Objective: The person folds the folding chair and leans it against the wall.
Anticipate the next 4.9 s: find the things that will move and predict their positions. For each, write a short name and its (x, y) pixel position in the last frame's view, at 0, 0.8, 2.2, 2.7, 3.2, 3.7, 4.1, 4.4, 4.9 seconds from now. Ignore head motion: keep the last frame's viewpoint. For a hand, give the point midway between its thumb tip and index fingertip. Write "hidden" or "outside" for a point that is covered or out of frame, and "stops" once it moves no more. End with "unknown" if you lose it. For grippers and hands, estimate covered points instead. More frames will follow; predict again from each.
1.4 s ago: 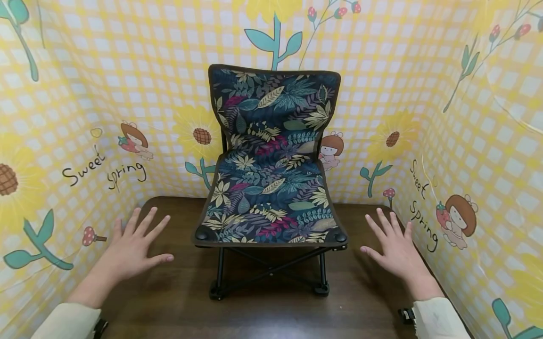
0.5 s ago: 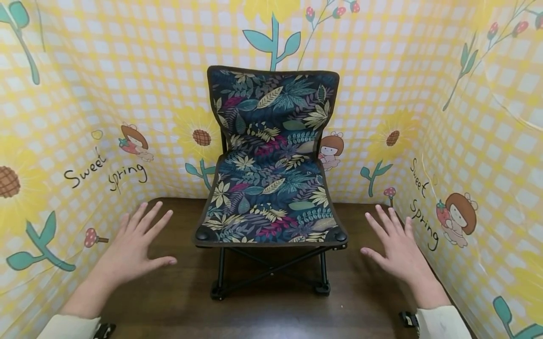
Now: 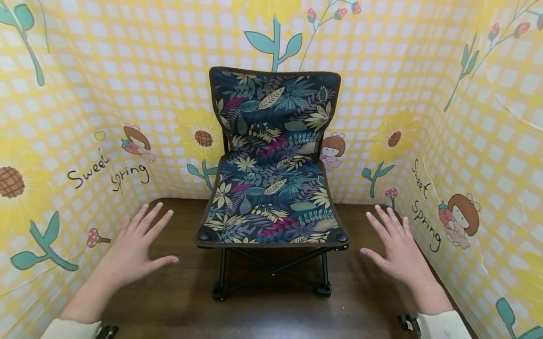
left hand: (167, 235) (175, 241) (195, 248) (200, 247) (202, 246) (204, 249) (205, 245) (207, 242) (207, 239)
right hand: (354, 232) (348, 236) (332, 244) (325, 244) (323, 245) (322, 246) (321, 244) (321, 240) (319, 235)

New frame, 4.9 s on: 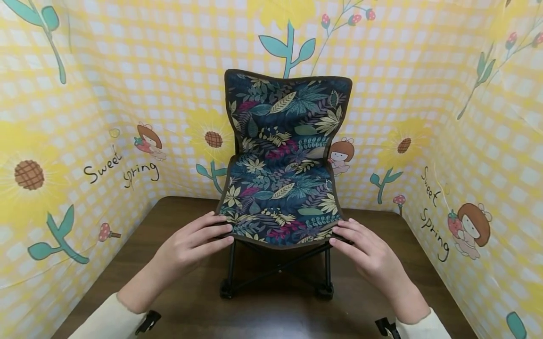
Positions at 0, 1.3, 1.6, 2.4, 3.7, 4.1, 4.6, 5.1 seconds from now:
left hand: (218, 239) (222, 230) (224, 228) (228, 218) (238, 211) (243, 208) (252, 207) (257, 206)
right hand: (327, 240) (322, 232) (319, 228) (308, 219) (298, 212) (295, 208) (293, 207) (291, 205)

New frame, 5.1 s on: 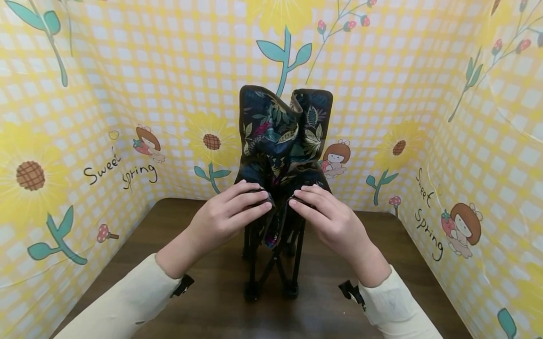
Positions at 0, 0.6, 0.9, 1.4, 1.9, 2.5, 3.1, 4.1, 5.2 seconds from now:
left hand: (255, 206) (256, 203) (257, 201) (259, 200) (259, 199) (258, 201) (259, 206) (231, 213) (242, 247)
right hand: (289, 204) (285, 202) (282, 199) (281, 196) (279, 195) (281, 196) (288, 199) (317, 213) (295, 245)

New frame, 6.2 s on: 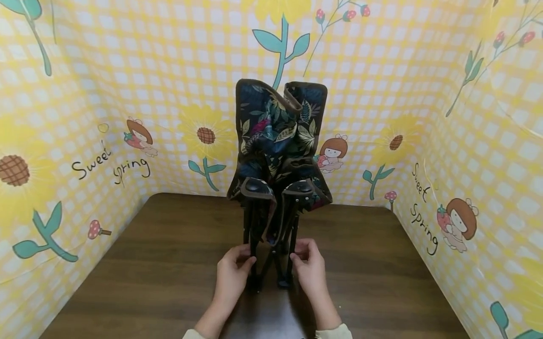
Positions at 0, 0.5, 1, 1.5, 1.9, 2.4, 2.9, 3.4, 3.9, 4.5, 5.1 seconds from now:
leaf-patterned folding chair: (278, 174) (280, 169) (281, 162) (282, 158) (281, 156) (281, 154) (281, 151) (281, 151) stops
left hand: (246, 250) (246, 243) (249, 231) (250, 225) (250, 222) (250, 220) (250, 218) (250, 217) stops
right hand: (284, 247) (282, 243) (283, 232) (283, 226) (282, 224) (281, 221) (281, 218) (281, 217) (281, 215) stops

